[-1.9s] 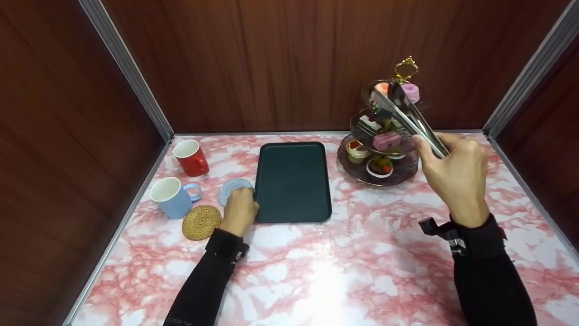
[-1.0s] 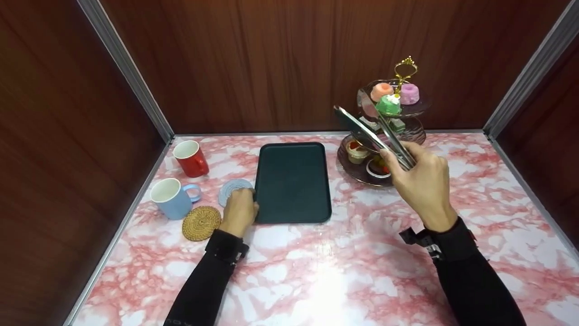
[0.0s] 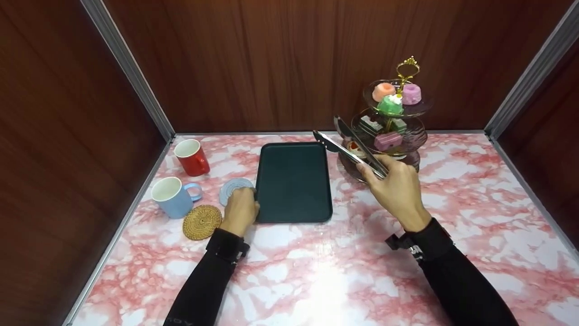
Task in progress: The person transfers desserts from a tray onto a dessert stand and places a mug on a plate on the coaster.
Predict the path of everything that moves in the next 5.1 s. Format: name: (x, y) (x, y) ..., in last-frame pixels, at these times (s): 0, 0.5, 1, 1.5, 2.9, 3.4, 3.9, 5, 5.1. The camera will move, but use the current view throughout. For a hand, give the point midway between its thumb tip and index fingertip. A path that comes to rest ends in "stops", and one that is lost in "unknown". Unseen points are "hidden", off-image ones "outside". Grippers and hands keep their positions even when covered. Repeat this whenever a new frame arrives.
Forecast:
metal serving tongs: (353, 152) (341, 162) (333, 174) (328, 180) (313, 175) stops
left hand: (260, 195) (260, 194) (261, 196) (261, 195) (260, 195) (261, 193) (261, 192) (248, 197) (242, 199)
right hand: (370, 160) (358, 169) (350, 181) (345, 188) (334, 187) (334, 187) (336, 189) (344, 190) (344, 191)

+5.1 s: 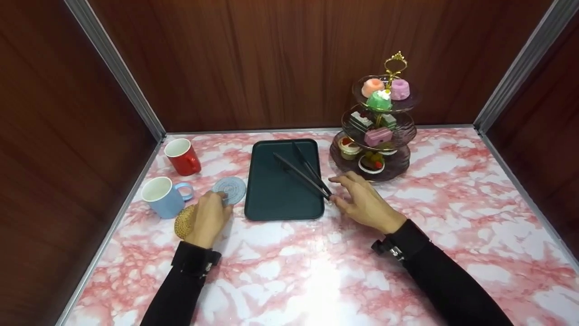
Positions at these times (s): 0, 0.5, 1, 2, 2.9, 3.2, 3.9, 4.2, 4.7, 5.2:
round woven rattan coaster: (187, 222) (195, 222) (203, 222) (229, 244) (269, 248) (282, 247) (303, 243) (311, 242) (323, 241) (342, 235)
left hand: (234, 198) (217, 213) (218, 214) (237, 228) (267, 236) (278, 237) (300, 233) (307, 234) (320, 234) (336, 233)
right hand: (335, 187) (323, 192) (311, 197) (292, 216) (288, 235) (295, 237) (314, 233) (321, 234) (334, 234) (349, 228)

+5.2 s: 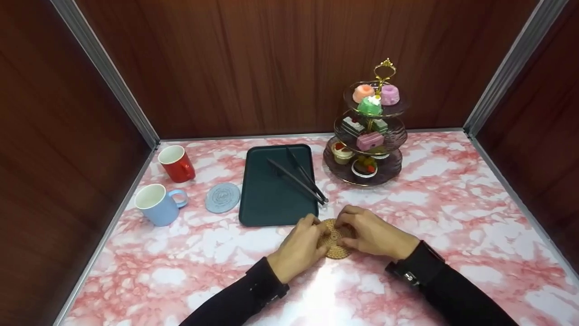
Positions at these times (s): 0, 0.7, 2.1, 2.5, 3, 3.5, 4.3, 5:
round woven rattan coaster: (335, 239) (349, 231) (379, 208) (389, 205) (397, 203) (397, 203) (402, 205) (402, 205)
left hand: (330, 238) (343, 236) (332, 220) (323, 212) (300, 204) (272, 192) (229, 174) (192, 174)
right hand: (343, 232) (356, 223) (388, 202) (398, 198) (407, 196) (406, 193) (390, 182) (374, 184)

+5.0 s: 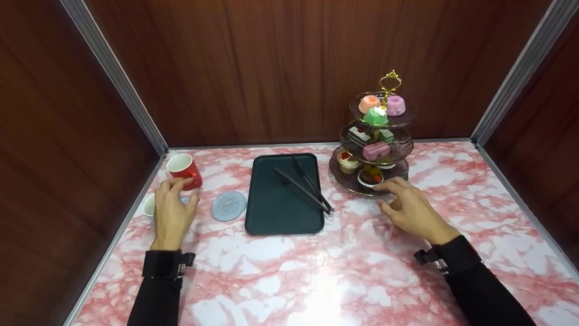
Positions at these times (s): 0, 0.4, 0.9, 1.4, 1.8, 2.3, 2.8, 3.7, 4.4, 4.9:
light blue mug: (157, 208) (157, 208) (165, 212) (163, 213) (169, 211) (186, 203) (212, 201) (251, 205) (281, 205) (298, 206)
left hand: (199, 182) (187, 188) (176, 197) (169, 200) (174, 199) (193, 191) (220, 190) (261, 196) (288, 197) (306, 198)
right hand: (380, 194) (372, 194) (358, 195) (345, 197) (336, 198) (325, 200) (311, 205) (295, 206) (305, 209) (321, 211)

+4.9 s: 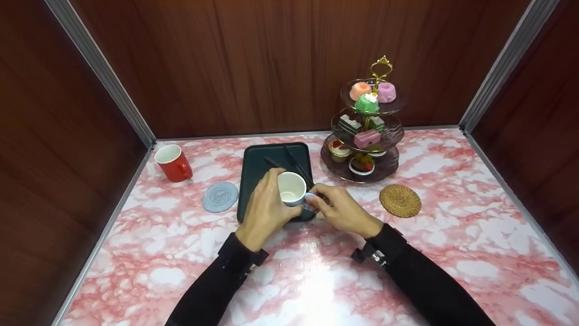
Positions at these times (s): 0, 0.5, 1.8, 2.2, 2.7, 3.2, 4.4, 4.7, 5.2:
light blue mug: (290, 194) (308, 192) (345, 194) (359, 189) (378, 185) (391, 184) (405, 186) stops
left hand: (298, 187) (315, 187) (325, 193) (315, 190) (297, 188) (284, 186) (237, 175) (225, 181) (225, 190)
right hand: (313, 199) (331, 200) (369, 199) (384, 195) (402, 191) (415, 189) (431, 189) stops

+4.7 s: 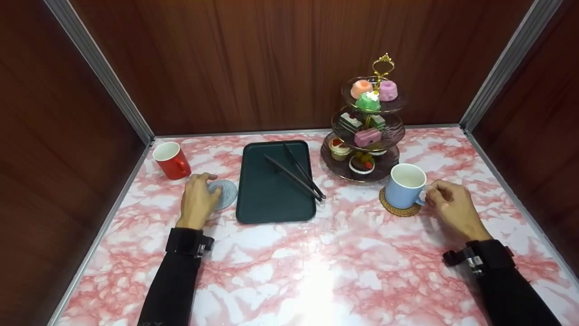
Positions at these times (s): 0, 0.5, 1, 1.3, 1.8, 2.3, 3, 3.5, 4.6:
round light blue coaster: (223, 194) (223, 193) (223, 193) (222, 195) (219, 200) (216, 209) (219, 223) (225, 234) (249, 247)
left hand: (224, 179) (224, 188) (224, 189) (224, 191) (220, 196) (217, 205) (221, 219) (226, 228) (250, 239)
right hand: (431, 190) (430, 189) (434, 180) (435, 175) (430, 171) (415, 172) (400, 179) (386, 183) (355, 200)

